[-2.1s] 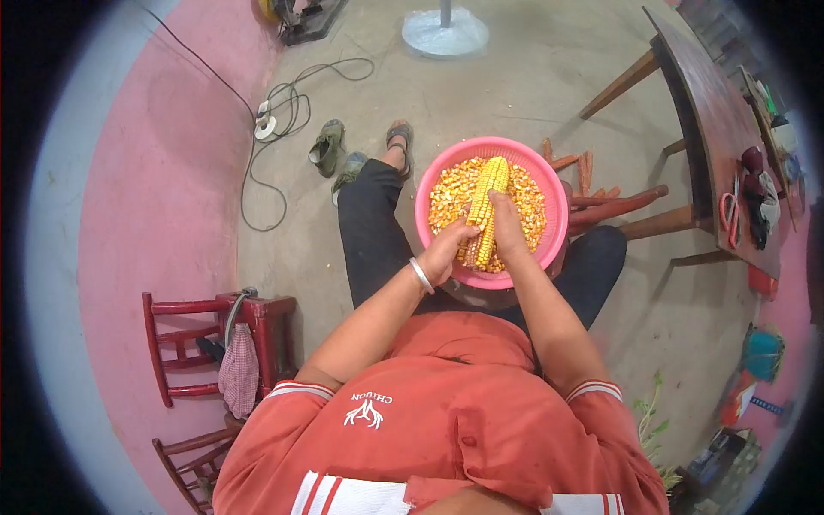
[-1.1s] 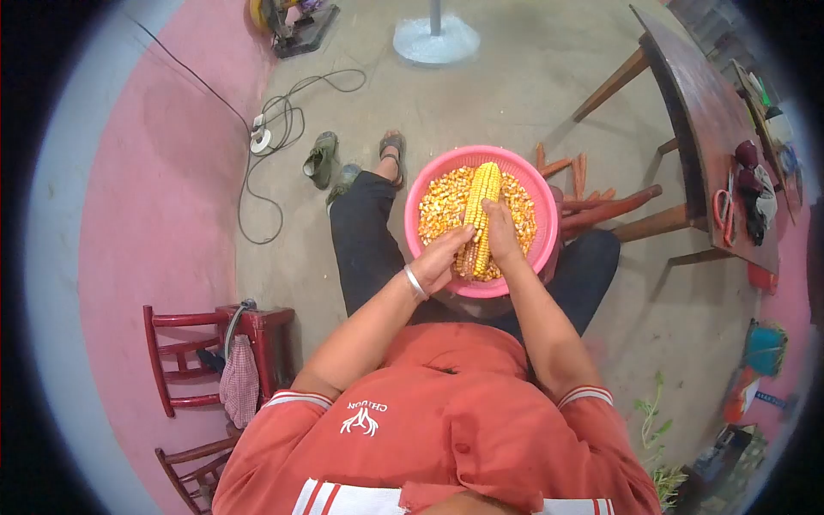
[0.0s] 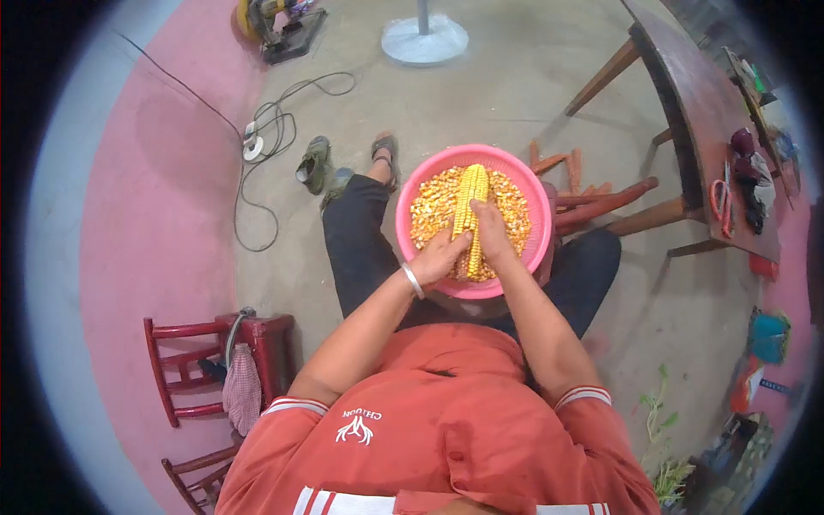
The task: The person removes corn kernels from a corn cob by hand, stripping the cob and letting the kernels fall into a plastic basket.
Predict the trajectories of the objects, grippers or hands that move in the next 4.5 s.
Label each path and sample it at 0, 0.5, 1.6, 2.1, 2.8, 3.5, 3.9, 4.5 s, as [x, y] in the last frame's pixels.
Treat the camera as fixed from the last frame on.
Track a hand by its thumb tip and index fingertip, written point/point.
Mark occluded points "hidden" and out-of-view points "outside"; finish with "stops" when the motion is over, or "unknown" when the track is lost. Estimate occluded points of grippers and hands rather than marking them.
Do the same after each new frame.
yellow ear of corn: [469, 220] [460, 209] [456, 221] [450, 220] [449, 226] [454, 224] [457, 223] [461, 223]
left hand: [469, 238]/[471, 240] [455, 205]/[469, 203] [443, 214]/[462, 213] [433, 212]/[456, 213] [433, 214]/[459, 213] [433, 217]/[456, 213] [434, 214]/[458, 210] [441, 214]/[463, 215]
right hand: [472, 204]/[463, 202] [480, 187]/[465, 191] [463, 232]/[465, 241] [457, 229]/[449, 235] [456, 237]/[462, 234] [466, 235]/[454, 228] [470, 229]/[453, 223] [459, 234]/[452, 223]

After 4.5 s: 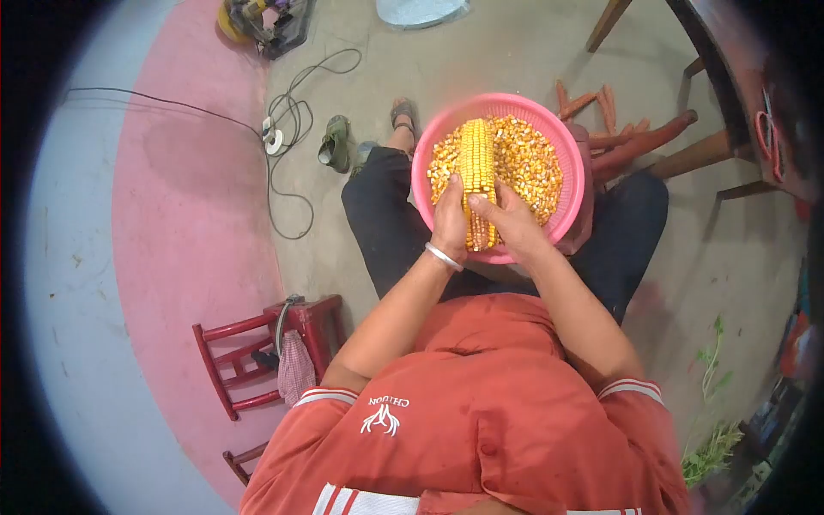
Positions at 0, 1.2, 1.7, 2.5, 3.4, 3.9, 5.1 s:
yellow ear of corn: [478, 183] [470, 174] [474, 180] [475, 189] [459, 190] [458, 189] [464, 178]
left hand: [455, 176]/[481, 173] [459, 173]/[468, 167] [461, 178]/[472, 183] [453, 180]/[480, 176] [441, 179]/[461, 177] [437, 173]/[456, 164] [466, 181]/[462, 173]
right hand: [474, 196]/[469, 184] [479, 186]/[485, 198] [483, 193]/[489, 202] [479, 202]/[487, 192] [652, 170]/[651, 133] [765, 387]/[783, 389] [487, 201]/[492, 190]

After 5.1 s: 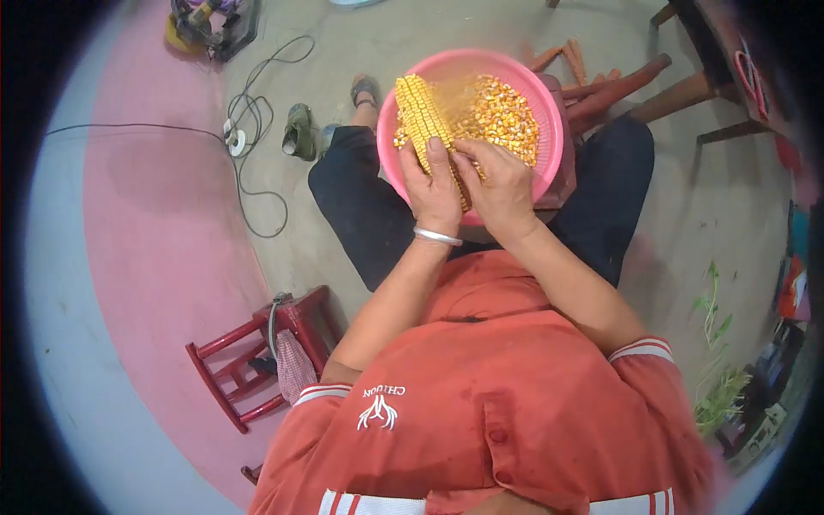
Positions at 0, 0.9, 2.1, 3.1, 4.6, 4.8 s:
yellow ear of corn: [431, 138] [449, 145] [481, 154] [459, 144] [458, 148] [453, 148]
left hand: [434, 140]/[429, 134] [416, 134]/[452, 128] [475, 151]/[492, 148] [439, 142]/[457, 140] [447, 147]/[455, 150] [428, 142]/[457, 145]
right hand: [461, 159]/[464, 146] [481, 117]/[478, 117] [484, 104]/[465, 114] [465, 147]/[459, 142] [466, 152]/[474, 155] [477, 151]/[480, 153]

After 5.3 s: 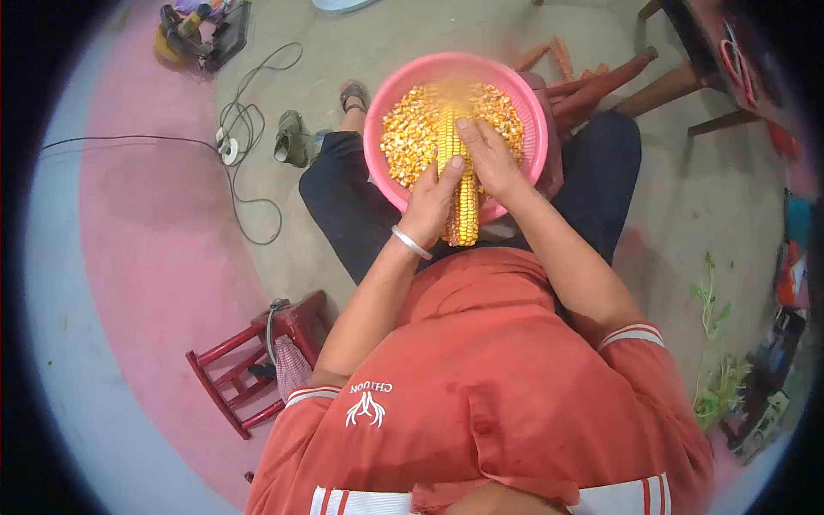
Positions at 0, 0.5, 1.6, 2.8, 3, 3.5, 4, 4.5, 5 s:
yellow ear of corn: [458, 174] [464, 169] [467, 170] [446, 153] [446, 150] [447, 151] [446, 153] [440, 154] [438, 154]
left hand: [453, 158]/[474, 166] [451, 162]/[472, 157] [466, 165]/[480, 163] [430, 147]/[444, 140] [428, 144]/[444, 139] [423, 146]/[446, 136] [425, 149]/[444, 140] [415, 150]/[438, 138] [419, 150]/[445, 142]
right hand: [463, 121]/[458, 134] [472, 113]/[456, 127] [479, 117]/[457, 129] [450, 150]/[442, 140] [458, 141]/[441, 135] [461, 140]/[444, 134] [455, 147]/[441, 135] [451, 145]/[435, 132] [443, 146]/[434, 135]

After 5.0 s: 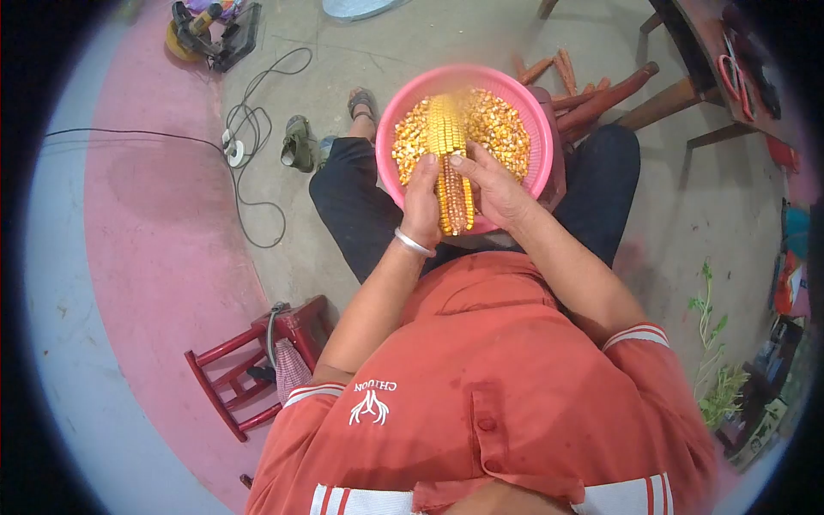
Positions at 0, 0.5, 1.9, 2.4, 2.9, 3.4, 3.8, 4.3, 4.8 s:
yellow ear of corn: [451, 162] [452, 164] [456, 170] [462, 178] [468, 177] [470, 180] [472, 180] [473, 184] [458, 173]
left hand: [432, 158]/[457, 151] [432, 158]/[452, 151] [433, 158]/[468, 163] [450, 163]/[460, 179] [456, 162]/[472, 173] [465, 164]/[475, 174] [461, 162]/[484, 169] [456, 172]/[483, 179] [444, 166]/[458, 172]
right hand: [457, 155]/[447, 144] [456, 160]/[444, 150] [463, 142]/[446, 156] [470, 121]/[455, 133] [477, 120]/[458, 130] [473, 122]/[464, 137] [476, 119]/[459, 134] [475, 122]/[458, 135] [458, 145]/[454, 145]

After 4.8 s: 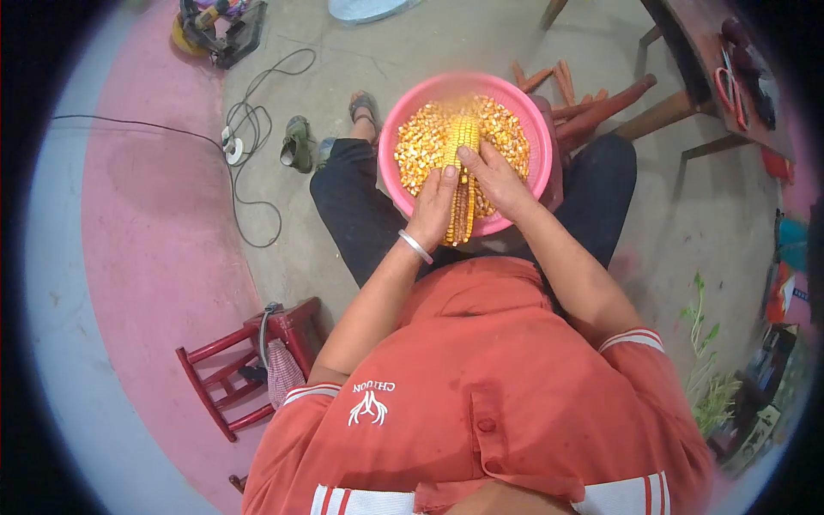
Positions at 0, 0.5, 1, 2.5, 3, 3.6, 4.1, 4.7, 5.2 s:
left hand: [447, 169]/[459, 175] [441, 161]/[458, 166] [431, 155]/[464, 159] [434, 167]/[476, 176] [435, 170]/[470, 174] [437, 171]/[470, 176] [447, 171]/[462, 172] [445, 172]/[459, 170] [430, 166]/[471, 171]
right hand: [461, 149]/[457, 149] [469, 154]/[469, 148] [472, 156]/[464, 151] [473, 149]/[454, 166] [473, 148]/[457, 153] [466, 151]/[450, 156] [461, 148]/[447, 151] [461, 143]/[451, 151] [476, 135]/[459, 141]

